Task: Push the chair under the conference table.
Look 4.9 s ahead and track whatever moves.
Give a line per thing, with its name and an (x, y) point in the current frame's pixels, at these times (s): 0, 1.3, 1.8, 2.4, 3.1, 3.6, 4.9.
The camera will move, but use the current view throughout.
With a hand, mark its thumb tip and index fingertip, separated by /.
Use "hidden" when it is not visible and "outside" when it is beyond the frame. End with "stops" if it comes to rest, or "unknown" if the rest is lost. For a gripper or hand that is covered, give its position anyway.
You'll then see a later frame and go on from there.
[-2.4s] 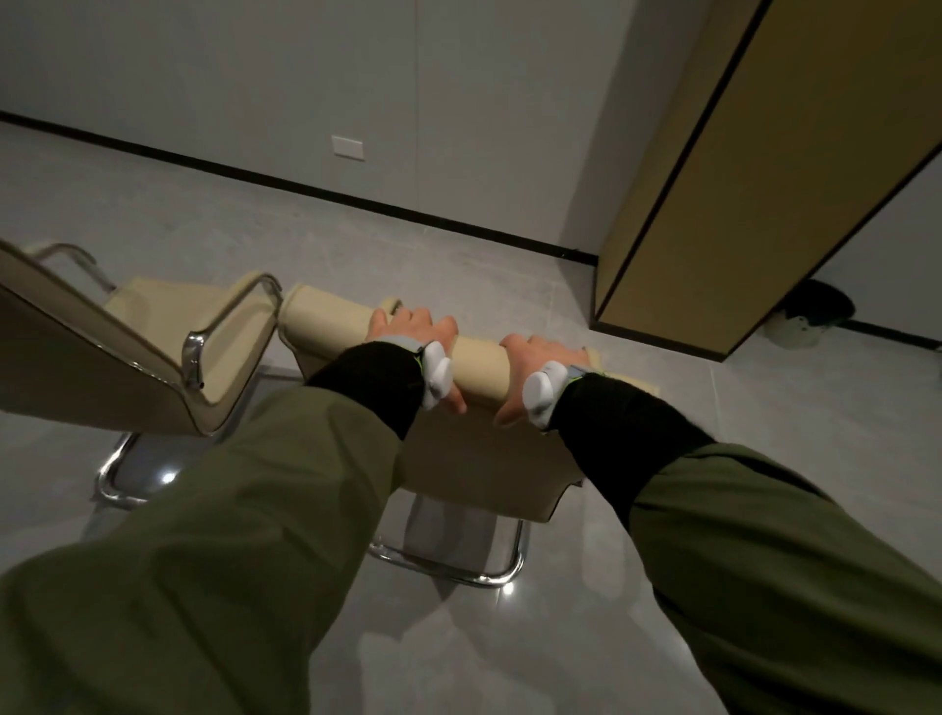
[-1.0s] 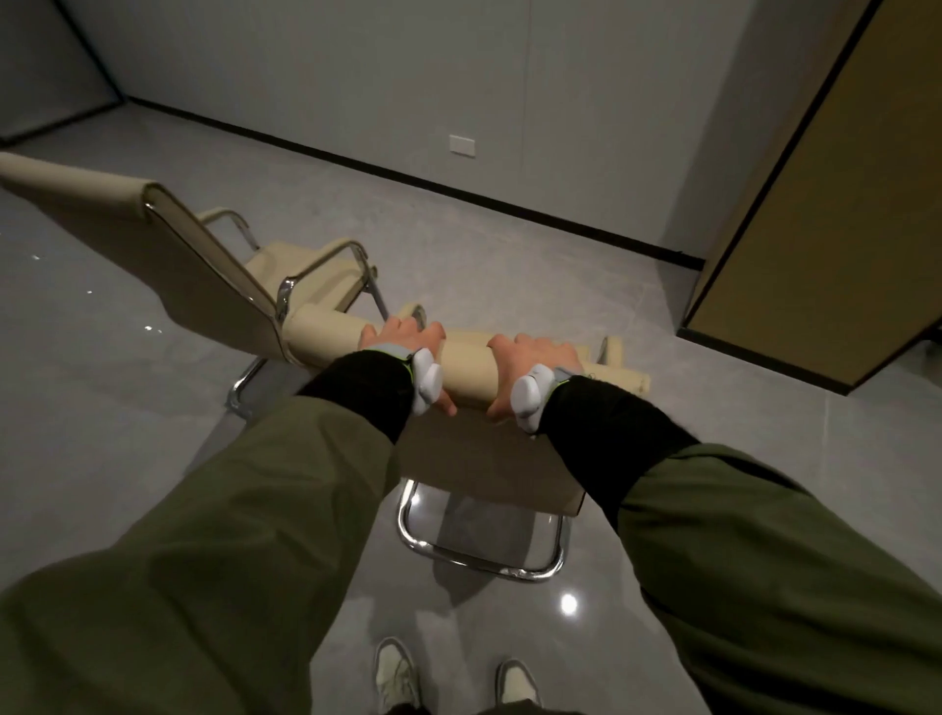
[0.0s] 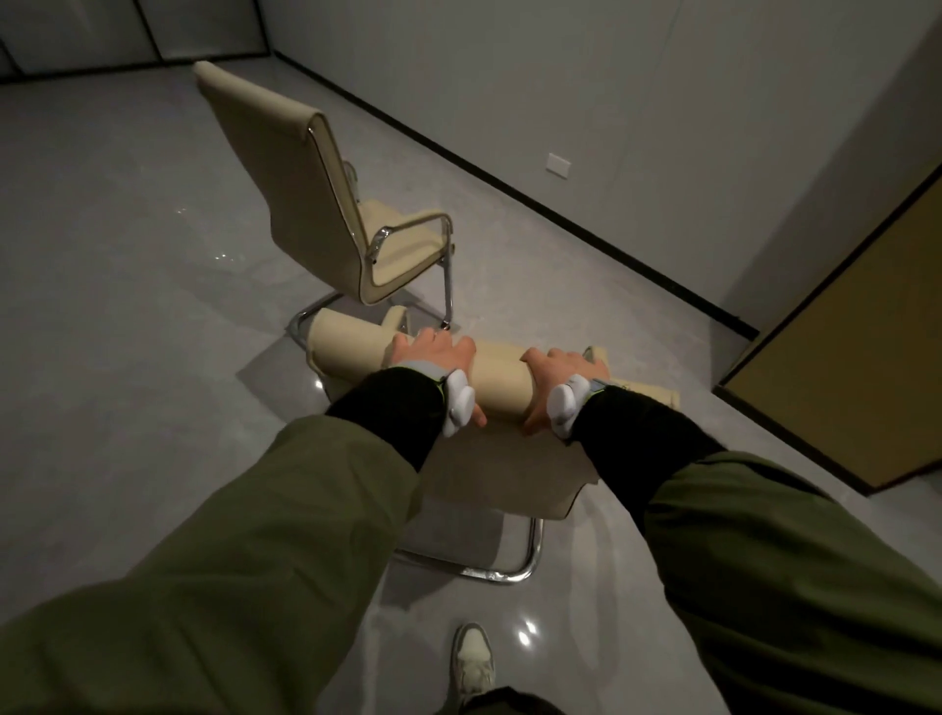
beige chair with chrome frame: (486, 450) (536, 507) (574, 635) outside outside outside outside
left hand: (472, 414)/(460, 361) (507, 481)/(453, 413) (540, 626)/(465, 572) outside outside outside outside
right hand: (516, 432)/(524, 364) (547, 465)/(531, 410) (583, 580)/(541, 514) (555, 698)/(485, 634) (554, 708)/(502, 681) outside outside

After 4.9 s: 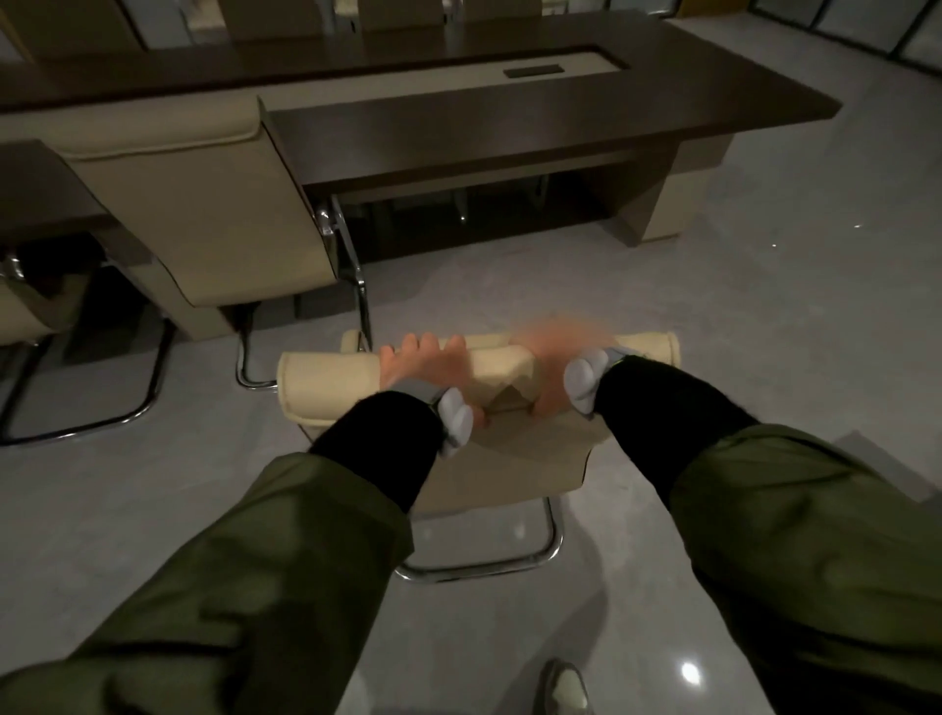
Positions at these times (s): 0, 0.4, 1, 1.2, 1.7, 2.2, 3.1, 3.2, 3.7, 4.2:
beige chair with chrome frame: (493, 450) (540, 382) (513, 309) (500, 279) (480, 235) (484, 191) (481, 147) (478, 141) (458, 129) (444, 122)
left hand: (484, 417)/(453, 356) (537, 360)/(493, 312) (514, 288)/(478, 251) (500, 259)/(468, 225) (475, 218)/(452, 186) (481, 174)/(456, 149) (478, 134)/(453, 116) (473, 130)/(451, 110) (453, 117)/(435, 94) (441, 111)/(423, 93)
right hand: (527, 412)/(515, 361) (568, 345)/(548, 312) (540, 282)/(522, 242) (522, 257)/(509, 221) (496, 210)/(488, 178) (500, 173)/(489, 145) (499, 129)/(482, 109) (494, 125)/(477, 104) (470, 113)/(460, 92) (457, 105)/(447, 86)

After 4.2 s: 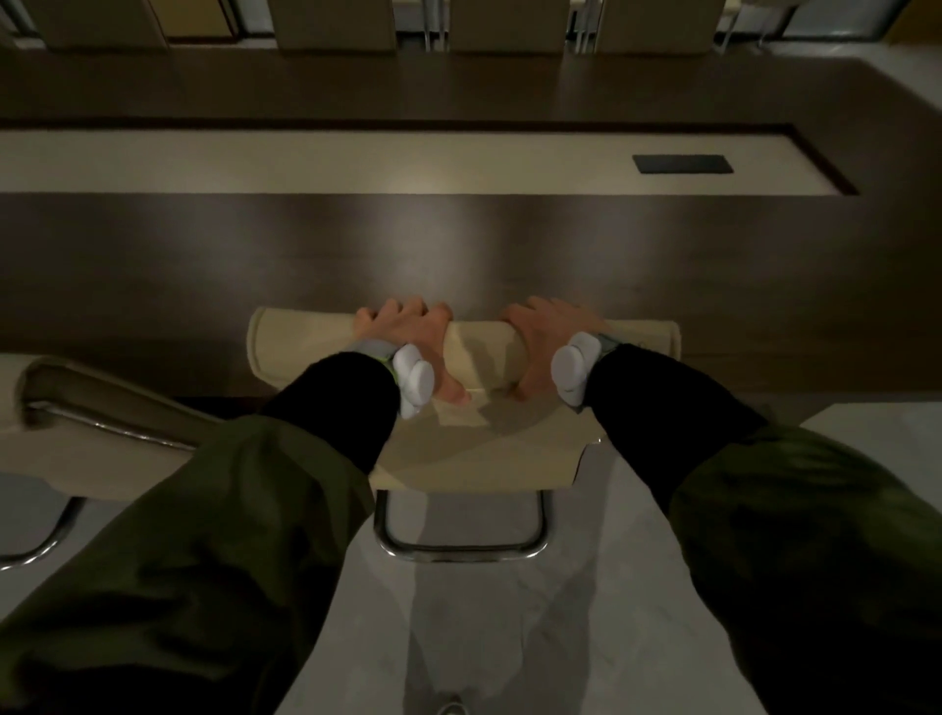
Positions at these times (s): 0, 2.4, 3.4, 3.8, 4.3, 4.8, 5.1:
left hand: (467, 403)/(444, 335) outside unknown
right hand: (509, 395)/(501, 329) outside unknown

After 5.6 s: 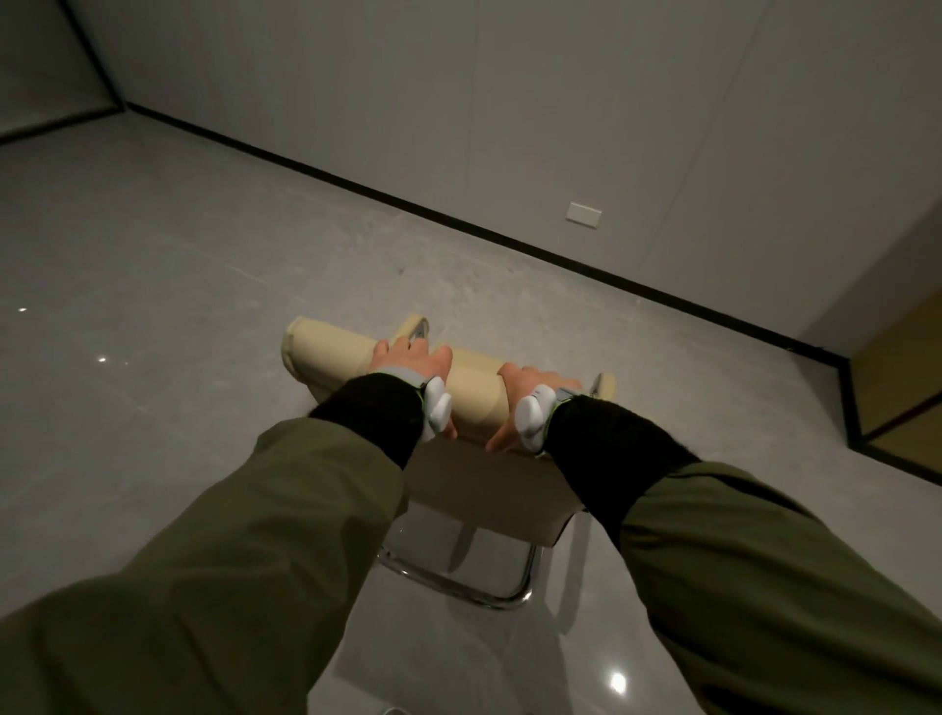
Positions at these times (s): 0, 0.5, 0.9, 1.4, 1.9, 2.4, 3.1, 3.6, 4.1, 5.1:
beige chair with chrome frame: (471, 472) (458, 488) (459, 516) (449, 555) (419, 671) outside outside outside outside outside
left hand: (447, 425)/(437, 375) (445, 450)/(434, 392) (450, 494)/(429, 440) (455, 584)/(409, 537) outside outside unknown
right hand: (493, 437)/(506, 388) (502, 467)/(514, 411) (533, 491)/(527, 442) (509, 530)/(479, 467) outside/(414, 671) outside outside outside outside unknown

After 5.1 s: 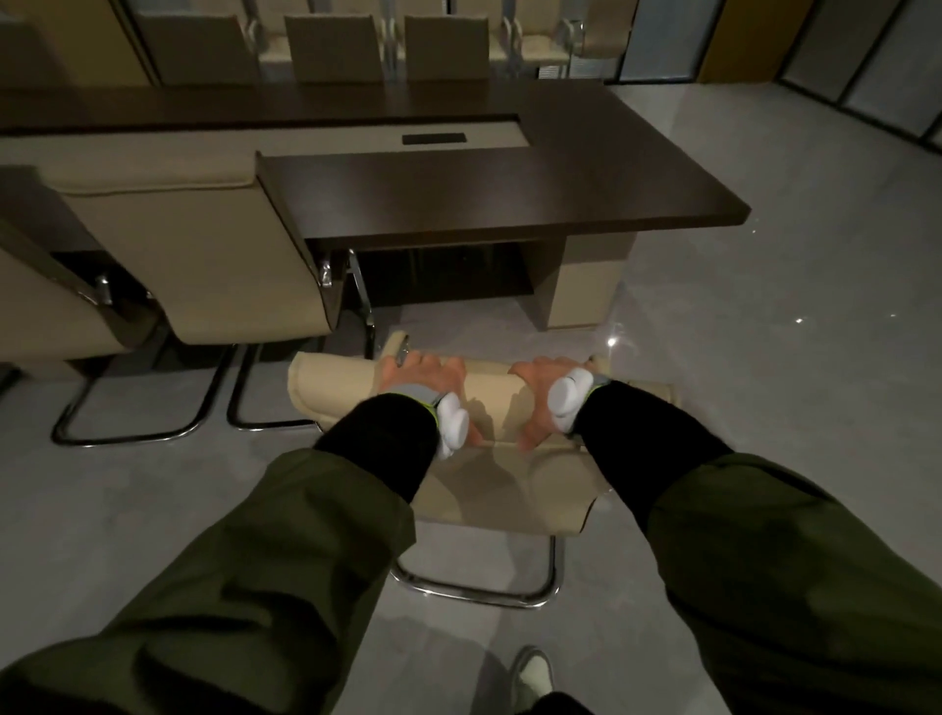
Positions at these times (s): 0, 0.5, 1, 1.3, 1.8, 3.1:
beige chair with chrome frame: (493, 472) (504, 401) (505, 340) (493, 305) (451, 260) (465, 193)
left hand: (471, 440)/(452, 381) (483, 378)/(457, 328) (494, 316)/(462, 279) (489, 281)/(459, 249) (433, 244)/(421, 209) (455, 180)/(441, 162)
right hand: (510, 433)/(507, 388) (524, 376)/(515, 326) (519, 316)/(504, 276) (507, 281)/(495, 256) (466, 236)/(462, 212) (486, 183)/(484, 174)

